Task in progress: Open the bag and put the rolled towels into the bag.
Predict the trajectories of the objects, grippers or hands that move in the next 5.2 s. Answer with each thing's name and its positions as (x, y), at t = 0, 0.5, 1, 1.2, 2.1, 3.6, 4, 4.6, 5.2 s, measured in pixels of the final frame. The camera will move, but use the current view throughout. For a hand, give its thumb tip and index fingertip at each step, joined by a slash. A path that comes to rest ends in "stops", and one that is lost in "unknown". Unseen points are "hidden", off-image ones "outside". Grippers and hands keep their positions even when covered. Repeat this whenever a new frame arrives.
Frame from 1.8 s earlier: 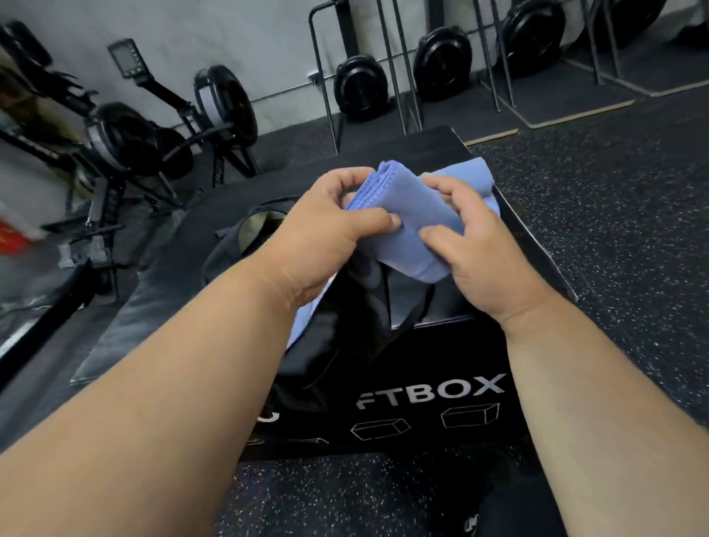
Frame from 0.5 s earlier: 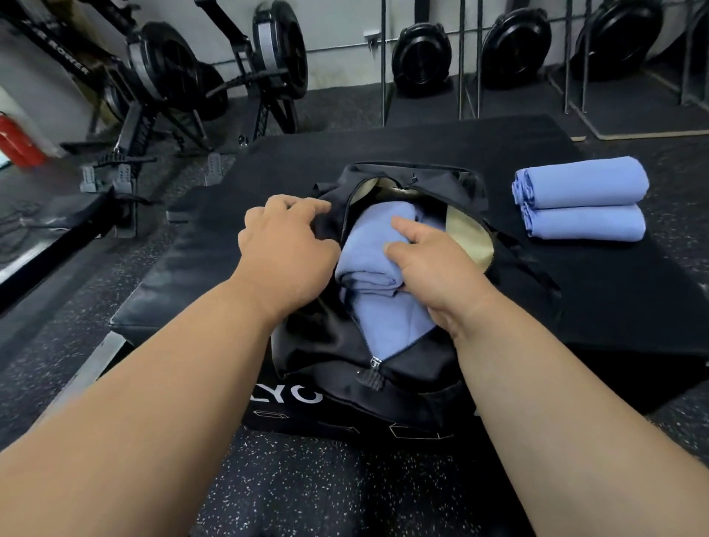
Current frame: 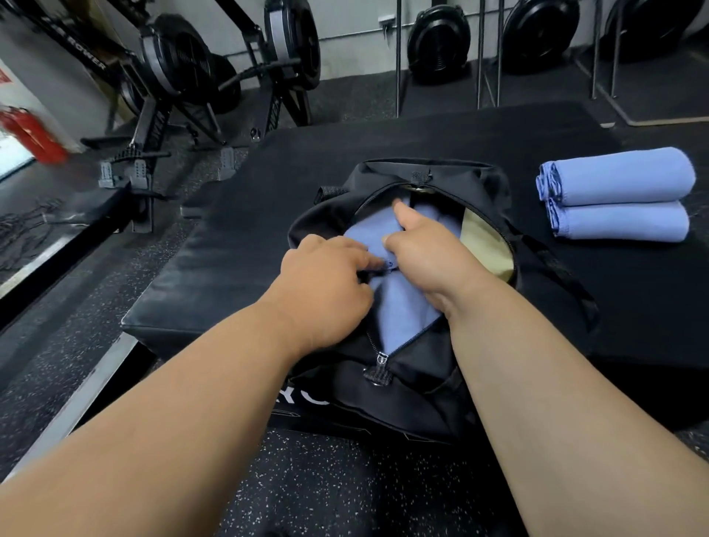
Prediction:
black duffel bag: (410, 299) (406, 295) (402, 311) (402, 311) (402, 311) (409, 285) (422, 278) (414, 280) (411, 279)
rolled blue towel: (374, 235) (396, 223) stops
rolled blue towel: (618, 177) (618, 177) (618, 177) (618, 177) (629, 169) (411, 283) (363, 292) (337, 307) (366, 311)
left hand: (363, 279)/(389, 258) (369, 284)/(371, 264) (595, 154)/(612, 150) (649, 164)/(637, 172) (614, 162)/(597, 168) (361, 382)/(352, 351) (332, 388)/(326, 367) (284, 357)/(269, 349) (366, 339)/(326, 330)
right hand: (395, 243)/(398, 196) (423, 243)/(413, 198) outside outside outside (448, 279)/(427, 234) (381, 306)/(360, 267) (363, 302)/(343, 272) (449, 328)/(423, 332)

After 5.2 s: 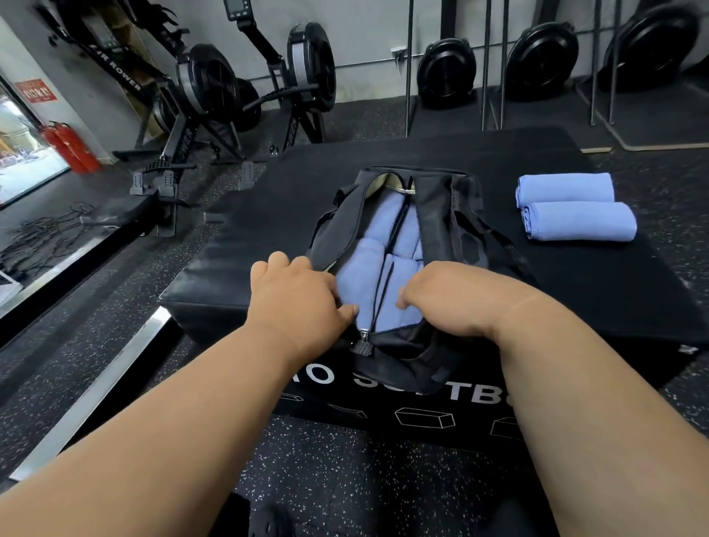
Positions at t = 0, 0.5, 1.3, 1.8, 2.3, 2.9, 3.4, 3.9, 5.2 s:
black duffel bag: (404, 271) (406, 272) (410, 199) (410, 199) (410, 199) (410, 199) (410, 199) (404, 280) (413, 280)
rolled blue towel: (579, 221) (579, 221) (579, 221) (595, 218) (587, 221) (539, 227) (415, 251) (349, 262) (428, 223)
left hand: (359, 300)/(329, 296) (349, 280)/(317, 278) (498, 220)/(491, 222) (577, 207)/(552, 216) (578, 202)/(554, 204) (562, 205)/(521, 178) (393, 206)/(398, 213) (356, 266)/(348, 254) (433, 216)/(430, 226)
right hand: (423, 292)/(405, 299) (423, 299)/(399, 316) (605, 226)/(589, 222) (701, 234)/(676, 225) (703, 225)/(678, 232) (569, 212)/(587, 179) (441, 233)/(447, 194) (428, 243)/(423, 262) (496, 210)/(469, 216)

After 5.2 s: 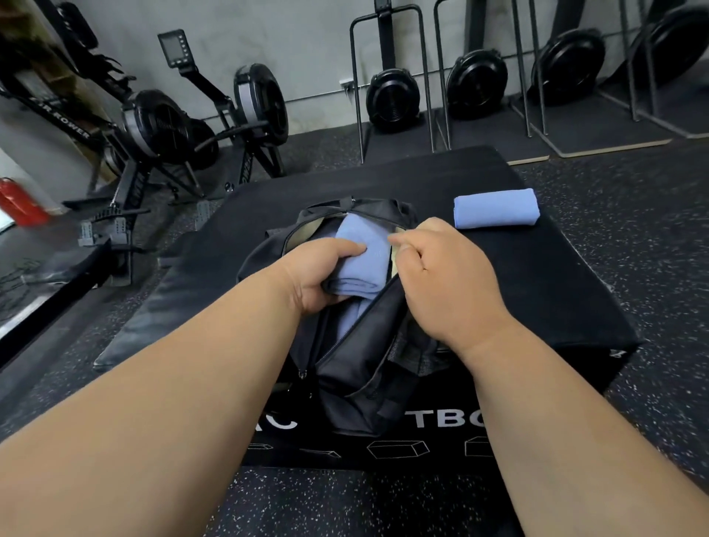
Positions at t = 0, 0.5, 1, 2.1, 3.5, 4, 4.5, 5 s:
black duffel bag: (354, 316) (360, 311) (359, 318) (358, 342) (358, 342) (358, 342) (358, 342) (356, 323)
rolled blue towel: (496, 208) (496, 208) (496, 208) (496, 208) (509, 224) (444, 247) (354, 263) (316, 276)
left hand: (363, 251)/(364, 259) (371, 249)/(344, 253) (370, 275)/(353, 256) (490, 189)/(464, 196) (508, 216)/(499, 205) (433, 234)/(437, 202) (349, 260)/(355, 262) (315, 264)/(303, 255)
right hand: (411, 244)/(391, 250) (408, 240)/(389, 215) (410, 245)/(394, 221) (600, 249)/(586, 242) (542, 245)/(559, 221) (470, 276)/(476, 196) (370, 271)/(357, 257) (394, 301)/(394, 336)

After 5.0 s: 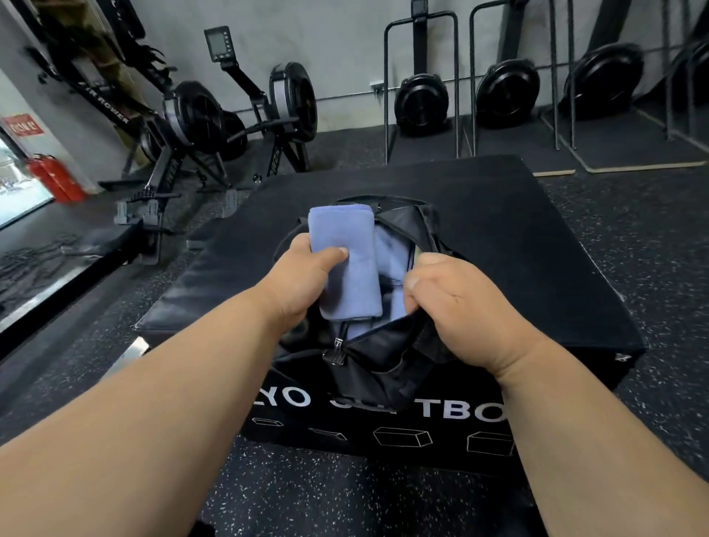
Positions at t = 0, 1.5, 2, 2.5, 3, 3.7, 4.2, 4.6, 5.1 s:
black duffel bag: (377, 310) (373, 305) (373, 302) (366, 303) (355, 302) (398, 271) (409, 276) (398, 281) (394, 282)
rolled blue towel: (346, 261) (372, 296) (355, 300) (355, 300) hidden hidden hidden hidden hidden
left hand: (349, 249)/(336, 242) (375, 322)/(356, 284) (348, 318)/(306, 347) (336, 385)/(313, 357) (301, 278)/(263, 275) (356, 184)/(339, 177) (341, 239)/(346, 225) (314, 234)/(305, 235) (316, 232)/(299, 215)
right hand: (420, 284)/(416, 316) (406, 291)/(403, 317) (402, 286)/(380, 298) (382, 266)/(384, 265) (409, 223)/(447, 264) (445, 223)/(472, 248) (486, 249)/(514, 265) (512, 230)/(527, 242) (511, 237)/(519, 245)

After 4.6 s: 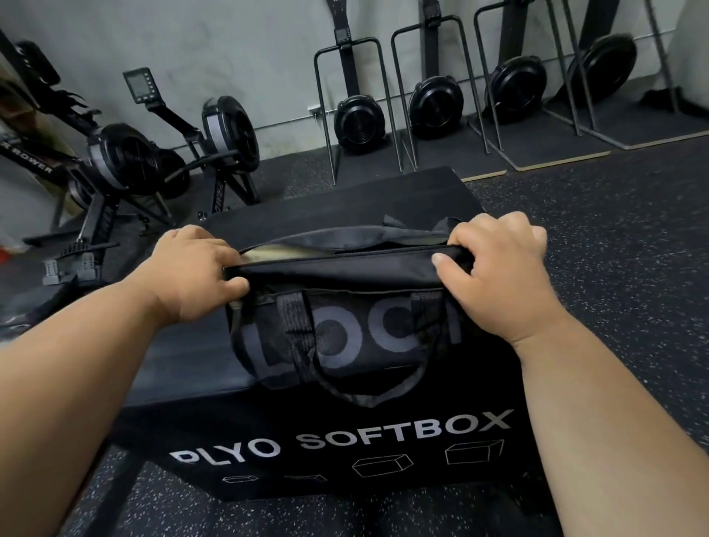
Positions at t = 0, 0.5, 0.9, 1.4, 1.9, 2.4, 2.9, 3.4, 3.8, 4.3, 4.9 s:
left hand: (247, 283)/(240, 283) (249, 280)/(232, 261) (239, 268)/(225, 253) (232, 291)/(221, 275) (217, 283)/(220, 277) (197, 268)/(189, 255) (212, 262)/(190, 231) (203, 269)/(197, 248) (220, 273)/(222, 289) (183, 289)/(173, 310) (247, 282)/(249, 279)
right hand: (437, 254)/(453, 263) (440, 259)/(449, 266) (444, 242)/(450, 246) (430, 263)/(426, 229) (357, 286)/(348, 256) (268, 325)/(259, 292) (221, 300)/(225, 256) (231, 275)/(227, 278) (237, 277)/(230, 285) (272, 270)/(253, 271) (317, 257)/(301, 255)

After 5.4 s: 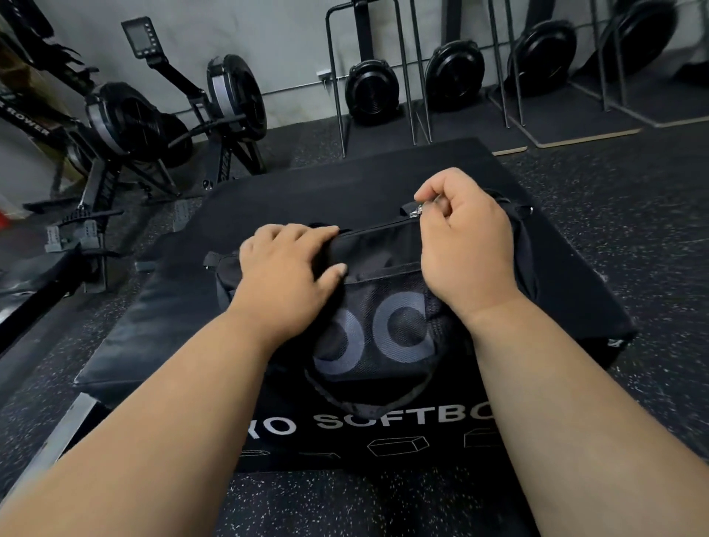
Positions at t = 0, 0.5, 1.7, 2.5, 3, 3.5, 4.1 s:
black duffel bag: (377, 299) (385, 296) (375, 298) (349, 270) (343, 266) (337, 278) (332, 271)
left hand: (340, 261)/(334, 233) (319, 251)/(315, 236) (343, 314)/(312, 270) (315, 298)/(256, 247) (329, 281)/(307, 246) (314, 261)/(301, 246) (296, 222)/(299, 251)
right hand: (438, 208)/(420, 205) (515, 209)/(490, 200) (435, 283)/(456, 241) (407, 245)/(455, 202) (374, 265)/(382, 232) (359, 251)/(374, 238) (348, 209)/(376, 240)

